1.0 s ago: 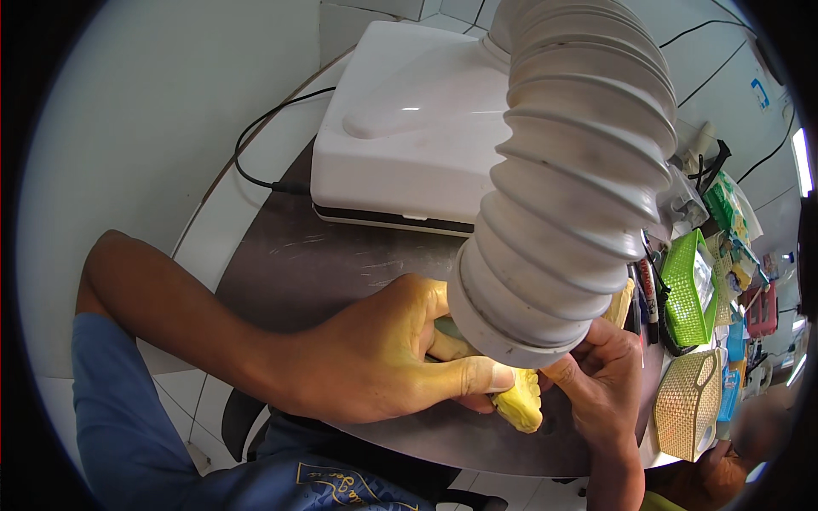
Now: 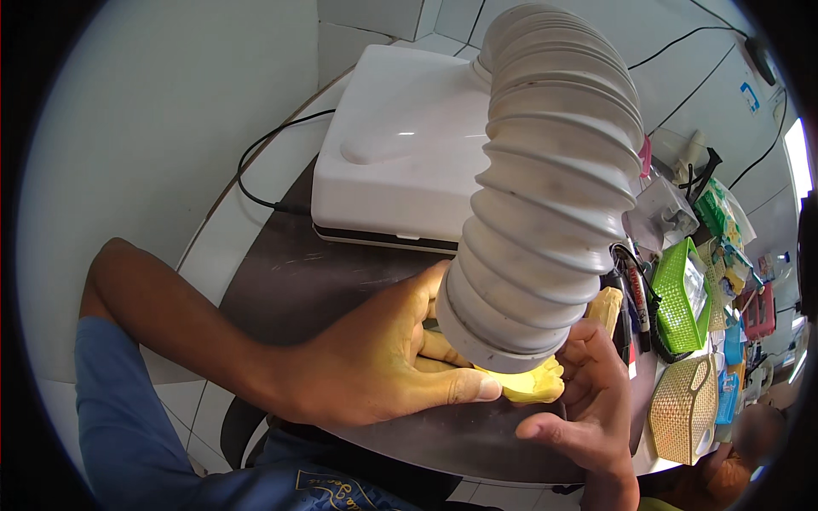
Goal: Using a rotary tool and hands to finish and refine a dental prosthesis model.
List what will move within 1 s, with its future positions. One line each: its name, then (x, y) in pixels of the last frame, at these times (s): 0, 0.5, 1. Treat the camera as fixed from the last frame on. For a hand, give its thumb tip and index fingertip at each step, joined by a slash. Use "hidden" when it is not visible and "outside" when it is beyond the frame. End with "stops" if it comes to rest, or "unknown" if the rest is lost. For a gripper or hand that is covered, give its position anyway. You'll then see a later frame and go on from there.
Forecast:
left hand: (494, 395)/(499, 288) (498, 352)/(501, 310) (500, 364)/(498, 337)
right hand: (531, 425)/(545, 331) (560, 414)/(569, 319) (554, 412)/(568, 318)

